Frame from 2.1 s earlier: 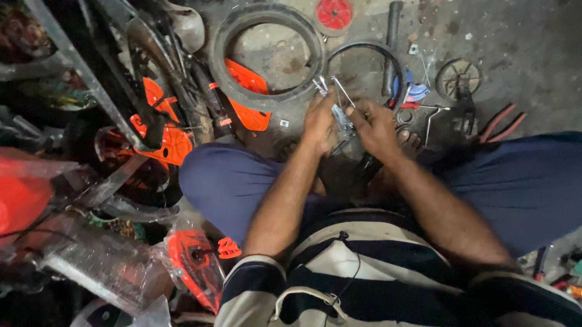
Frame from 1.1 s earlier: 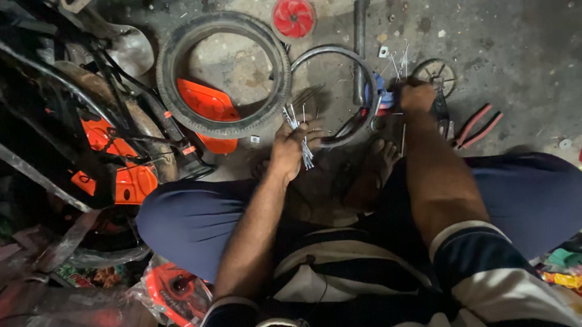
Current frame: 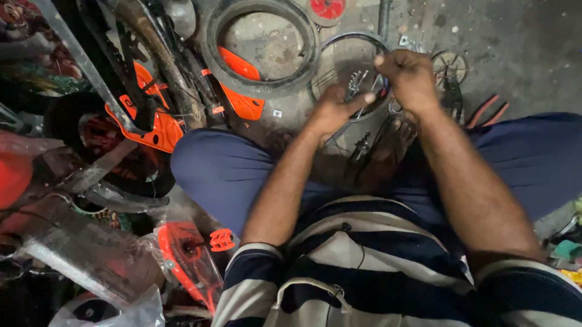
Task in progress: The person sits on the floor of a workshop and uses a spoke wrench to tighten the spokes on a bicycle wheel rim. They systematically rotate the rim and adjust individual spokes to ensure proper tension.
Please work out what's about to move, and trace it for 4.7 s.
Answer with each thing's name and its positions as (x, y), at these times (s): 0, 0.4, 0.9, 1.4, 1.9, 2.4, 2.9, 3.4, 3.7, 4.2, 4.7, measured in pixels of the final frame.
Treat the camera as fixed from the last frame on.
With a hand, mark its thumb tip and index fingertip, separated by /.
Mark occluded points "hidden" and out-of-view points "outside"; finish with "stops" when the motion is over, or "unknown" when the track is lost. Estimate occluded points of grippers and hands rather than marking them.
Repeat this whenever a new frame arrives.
bunch of silver spokes: (355, 86) (324, 81) (325, 83) (326, 84) (323, 82) (316, 82) (326, 95) (345, 69) (350, 71) (315, 73) (318, 75)
silver spoke: (375, 82) (343, 74) (348, 82) (349, 84) (348, 86) hidden hidden hidden hidden hidden hidden
silver spoke: hidden hidden hidden hidden hidden hidden hidden hidden (367, 63) (346, 82) (352, 86)
left hand: (369, 96)/(362, 89) (352, 77)/(346, 73) (352, 80)/(345, 79) (352, 79)/(344, 81) (349, 81)/(341, 82) (333, 83)/(332, 78) (333, 82)/(336, 82) (354, 81)/(352, 72) (351, 82)/(352, 85) (329, 68)/(332, 75) (333, 67)/(331, 80)
right hand: (377, 60)/(381, 73) (369, 88)/(360, 96) (362, 93)/(362, 91) (359, 96)/(362, 88) (356, 96)/(358, 90) (370, 73)/(368, 78) (417, 76)/(423, 77) (352, 65)/(354, 69) (383, 38)/(385, 48) (363, 92)/(365, 96) (372, 86)/(368, 92)

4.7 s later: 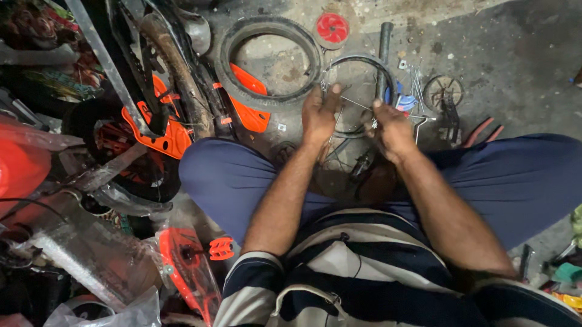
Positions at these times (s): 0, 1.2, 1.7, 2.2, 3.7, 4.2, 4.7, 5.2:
bunch of silver spokes: (324, 91) (323, 91) (323, 91) (323, 91) (349, 98) (350, 97) (335, 102) (319, 88)
silver spoke: hidden hidden hidden hidden hidden (381, 87) (365, 98) (347, 100)
left hand: (338, 84)/(335, 96) (336, 86)/(332, 95) (336, 86)/(331, 96) (337, 86)/(331, 96) (352, 108)/(357, 110) (356, 108)/(356, 114) (357, 108)/(356, 98) (338, 88)/(336, 91)
right hand: (374, 103)/(369, 109) (365, 111)/(368, 106) (367, 108)/(362, 112) (366, 111)/(363, 110) (400, 82)/(398, 87) (409, 62)/(408, 73) (398, 87)/(396, 104) (365, 104)/(360, 110)

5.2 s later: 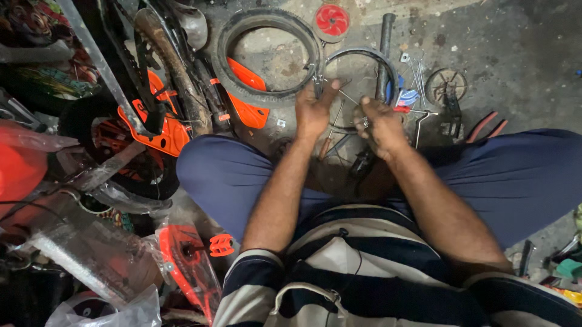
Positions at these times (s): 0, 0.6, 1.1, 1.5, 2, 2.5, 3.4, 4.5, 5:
bunch of silver spokes: (318, 84) (315, 85) (315, 85) (314, 85) (313, 85) (314, 84) (345, 97) (349, 100) (321, 86)
silver spoke: hidden hidden hidden hidden hidden hidden hidden (356, 116) (343, 97)
left hand: (337, 84)/(335, 87) (335, 81)/(332, 91) (335, 80)/(331, 91) (334, 81)/(330, 90) (333, 81)/(330, 89) (334, 82)/(330, 88) (349, 93)/(349, 97) (362, 110)/(360, 106) (339, 87)/(338, 88)

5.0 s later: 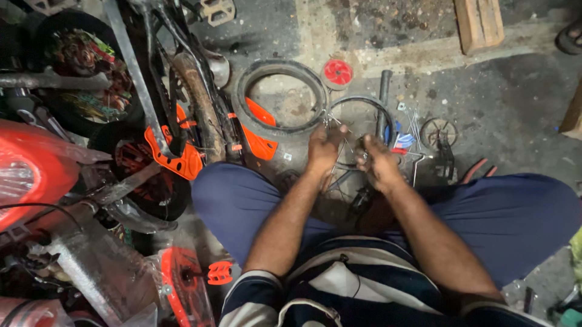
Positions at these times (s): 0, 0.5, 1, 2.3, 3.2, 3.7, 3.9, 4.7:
bunch of silver spokes: (328, 127) (330, 133) (330, 130) (328, 132) (335, 140) (348, 144) (343, 139) (326, 123)
left hand: (344, 129)/(344, 130) (346, 131)/(343, 131) (347, 131)/(346, 132) (346, 131)/(343, 130) (342, 145)/(346, 142) (353, 140)/(358, 136) (348, 135)/(352, 137) (342, 131)/(338, 130)
right hand: (365, 142)/(362, 143) (366, 144)/(368, 141) (364, 145)/(364, 141) (365, 146)/(357, 144) (411, 137)/(421, 142) (360, 129)/(360, 131) (382, 116)/(383, 120) (358, 146)/(357, 149)

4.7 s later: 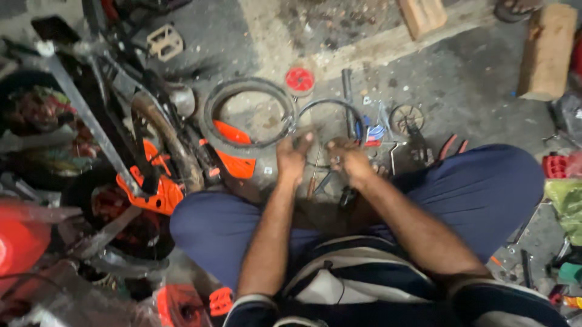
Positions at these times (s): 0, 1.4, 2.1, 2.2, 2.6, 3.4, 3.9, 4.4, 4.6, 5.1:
bunch of silver spokes: (293, 134) (290, 139) (289, 137) (287, 137) (288, 137) (307, 149) (305, 143) (298, 138) (291, 137) (288, 140)
silver spoke: hidden (306, 138) (318, 145) (315, 144) (303, 134) hidden hidden hidden hidden hidden
right hand: (329, 149)/(329, 152) (328, 148)/(326, 146) (323, 150)/(326, 144) (326, 147)/(325, 144) (324, 148)/(320, 153) (347, 130)/(346, 127) (322, 159)/(322, 153) (332, 143)/(332, 151) (327, 150)/(325, 158) (332, 143)/(328, 148)

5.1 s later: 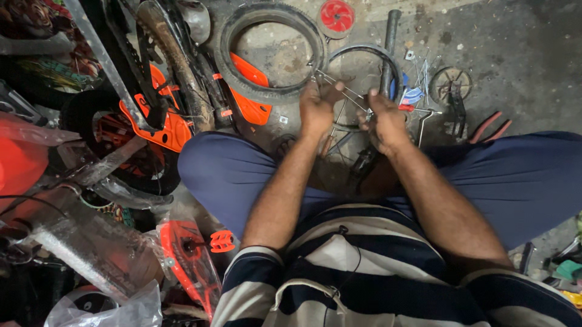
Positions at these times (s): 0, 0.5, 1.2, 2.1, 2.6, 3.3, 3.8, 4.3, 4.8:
bunch of silver spokes: (318, 84) (320, 85) (320, 84) (315, 82) (313, 82) (314, 83) (313, 83) (318, 85) (324, 96)
pair of silver spokes: (346, 92) (345, 89) (344, 89) (342, 88) (340, 88) (338, 86) (336, 84) (344, 87) hidden
left hand: (341, 84)/(337, 83) (344, 85)/(338, 84) (343, 84)/(339, 82) (339, 82)/(334, 80) (335, 80)/(331, 77) (334, 80)/(331, 76) (334, 79)/(330, 76) (343, 87)/(337, 85) (340, 93)/(327, 90)
right hand: (368, 95)/(362, 101) (363, 100)/(369, 93) (370, 96)/(367, 95) (372, 95)/(364, 96) (357, 106)/(361, 98) (364, 99)/(358, 100) (359, 103)/(362, 99) (359, 98)/(357, 94) (376, 103)/(375, 98)

